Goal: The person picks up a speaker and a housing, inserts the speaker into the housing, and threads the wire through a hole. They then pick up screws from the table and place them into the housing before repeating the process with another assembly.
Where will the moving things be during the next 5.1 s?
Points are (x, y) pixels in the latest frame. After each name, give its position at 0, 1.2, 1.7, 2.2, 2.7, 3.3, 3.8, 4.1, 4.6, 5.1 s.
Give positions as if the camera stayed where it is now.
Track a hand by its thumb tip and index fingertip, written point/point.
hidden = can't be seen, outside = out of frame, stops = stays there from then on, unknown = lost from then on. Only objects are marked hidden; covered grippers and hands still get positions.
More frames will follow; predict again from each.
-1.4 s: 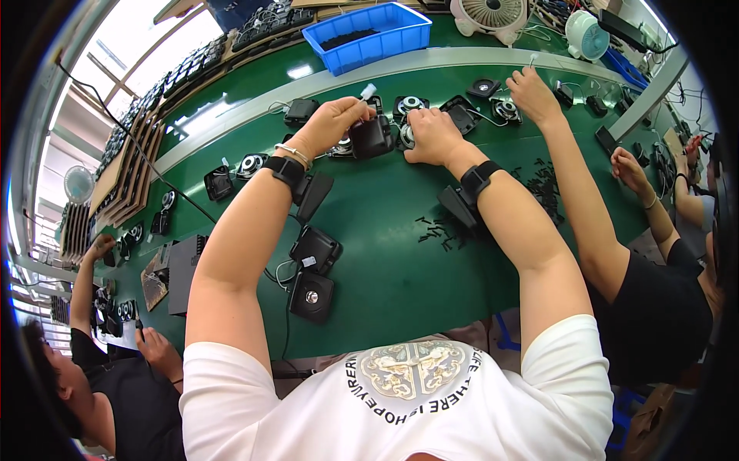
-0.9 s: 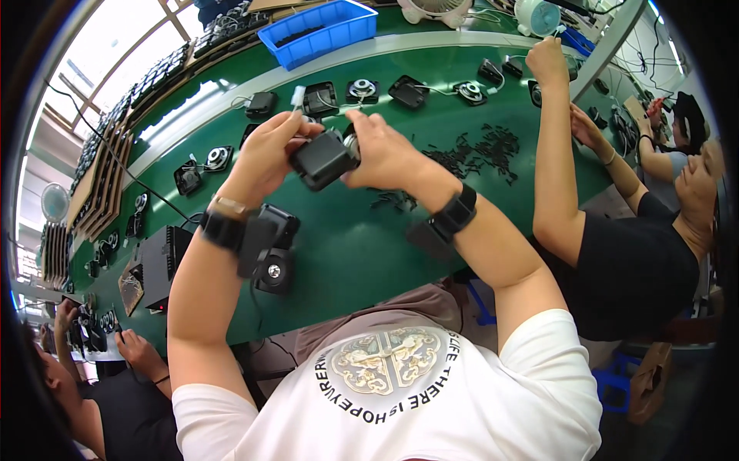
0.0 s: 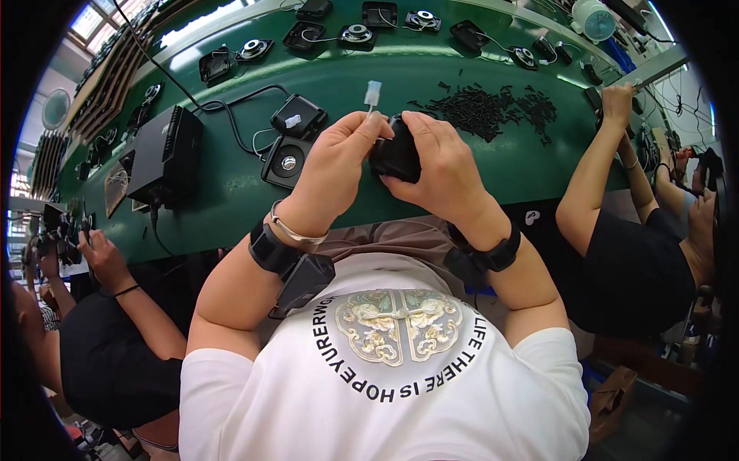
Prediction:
black speaker housing: (395, 151) (407, 174) (410, 173) (407, 181) (398, 195) (399, 183) (406, 173) (402, 170) (403, 171) (394, 169)
left hand: (364, 110)/(382, 127) (391, 198)/(401, 127) (389, 196)/(400, 123) (380, 206)/(391, 137) (376, 213)/(384, 152) (379, 204)/(392, 139) (398, 193)/(401, 156) (396, 194)/(404, 156) (392, 195)/(404, 153) (388, 198)/(403, 156)
right hand: (392, 173)/(405, 112) (406, 197)/(411, 147) (416, 195)/(406, 145) (409, 210)/(408, 157) (403, 221)/(402, 169) (404, 205)/(401, 158) (406, 191)/(421, 139) (421, 186)/(408, 134) (435, 160)/(422, 120) (414, 139)/(413, 132)

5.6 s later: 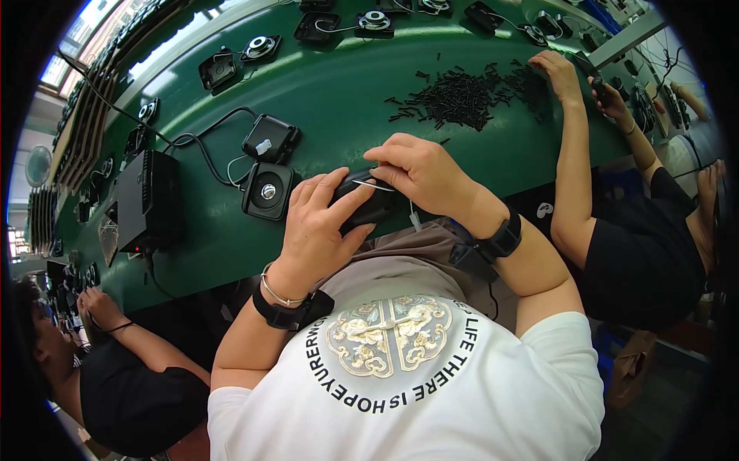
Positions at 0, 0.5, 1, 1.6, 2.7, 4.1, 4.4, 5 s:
black speaker housing: (366, 198) (363, 198) (359, 193) (365, 195) (359, 198) (350, 200) (361, 196) (218, 14)
small black screw: hidden (428, 148) (376, 207) hidden hidden hidden hidden hidden
small black screw: hidden hidden hidden (381, 115) (315, 194) hidden hidden hidden
left hand: (362, 229)/(369, 187) (359, 227)/(364, 186) (358, 224)/(360, 182) (360, 228)/(362, 181) (349, 239)/(346, 202) (345, 234)/(344, 197) (350, 233)/(351, 192) (219, 13)/outside
right hand: (385, 164)/(380, 156) (431, 153)/(428, 147) (382, 208)/(384, 202) (385, 111)/(387, 104) (323, 191)/(323, 181) (341, 228)/(341, 223) (366, 213)/(373, 204) (454, 104)/(464, 102)

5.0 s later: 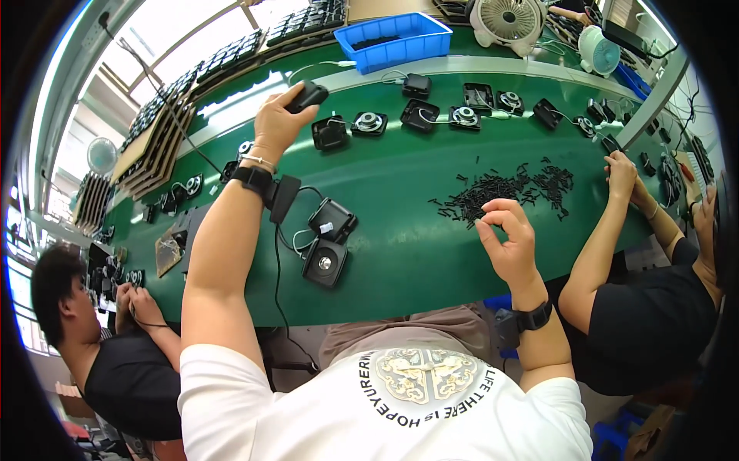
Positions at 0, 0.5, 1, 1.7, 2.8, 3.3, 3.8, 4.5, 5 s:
black speaker housing: (306, 98) (302, 114) (201, 188) stops
black speaker housing: (478, 97) (478, 97) (478, 97) (479, 71) (379, 218) (412, 252) (409, 251) (412, 255) (416, 250)
speaker on black faceplate: (509, 103) (509, 103) (509, 103) (507, 88) (412, 245) hidden hidden hidden hidden
left hand: (315, 111)/(303, 88) (311, 117)/(299, 102) (341, 83)/(337, 78) (489, 63)/(481, 53) (372, 240)/(371, 213) (410, 271)/(423, 255) (369, 236)/(368, 224) (350, 220)/(344, 216) (348, 224)/(338, 219)
right hand: (480, 222)/(486, 222) (486, 118)/(485, 99) (512, 98)/(503, 74) (513, 92)/(519, 78) (400, 280)/(428, 241) (426, 256)/(409, 240) (394, 283)/(417, 247) (396, 298)/(378, 248) (393, 292)/(382, 245)

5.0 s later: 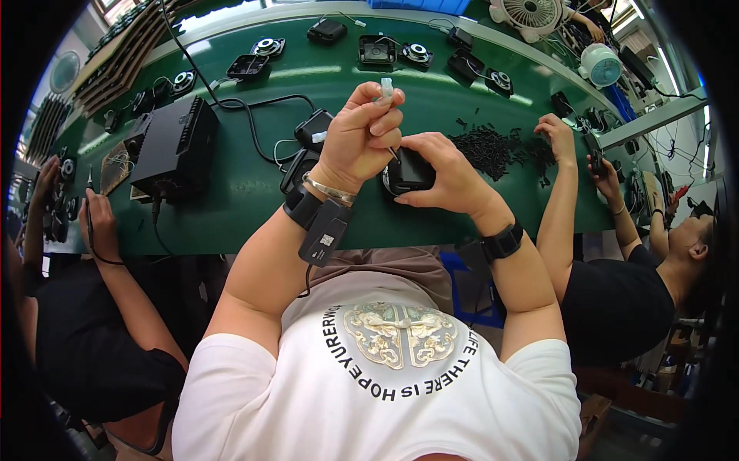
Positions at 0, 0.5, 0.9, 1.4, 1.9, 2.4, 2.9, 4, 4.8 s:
black speaker housing: (410, 171) (399, 178) (402, 174) (399, 173) (432, 157) (423, 181) (404, 183) (396, 187) (396, 186)
left hand: (381, 98)/(375, 87) (394, 91)/(392, 82) (391, 137)/(400, 111) (378, 146)/(388, 124) (414, 182)/(424, 162) (413, 202)/(429, 166) (393, 209)/(415, 174) (388, 213)/(408, 178) unknown
right hand: (402, 197)/(401, 140) (391, 204)/(390, 151) (395, 200)/(397, 147) (396, 200)/(392, 148) (403, 185)/(421, 138) (426, 207)/(421, 153) (471, 162)/(476, 154) (409, 166)/(412, 162) (467, 155)/(470, 151)

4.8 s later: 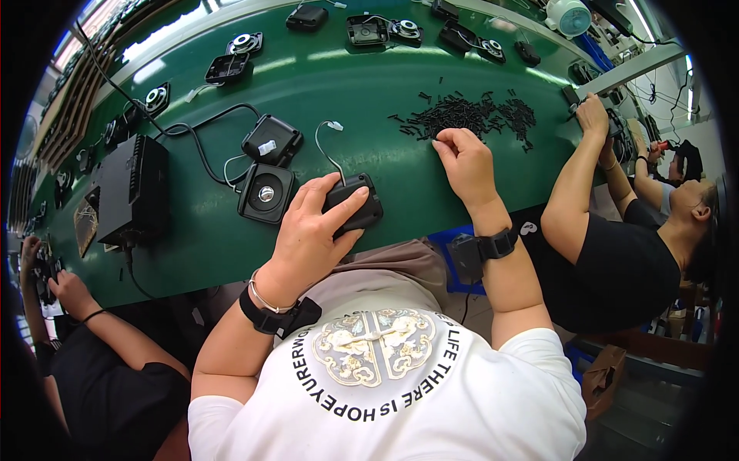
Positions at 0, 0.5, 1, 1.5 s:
small black screw: (434, 141) (373, 215) hidden hidden
small black screw: hidden hidden (419, 139) (368, 222)
right hand: (435, 143)/(439, 138) (378, 215)/(380, 211) (423, 143)/(425, 135) (376, 214)/(374, 209)

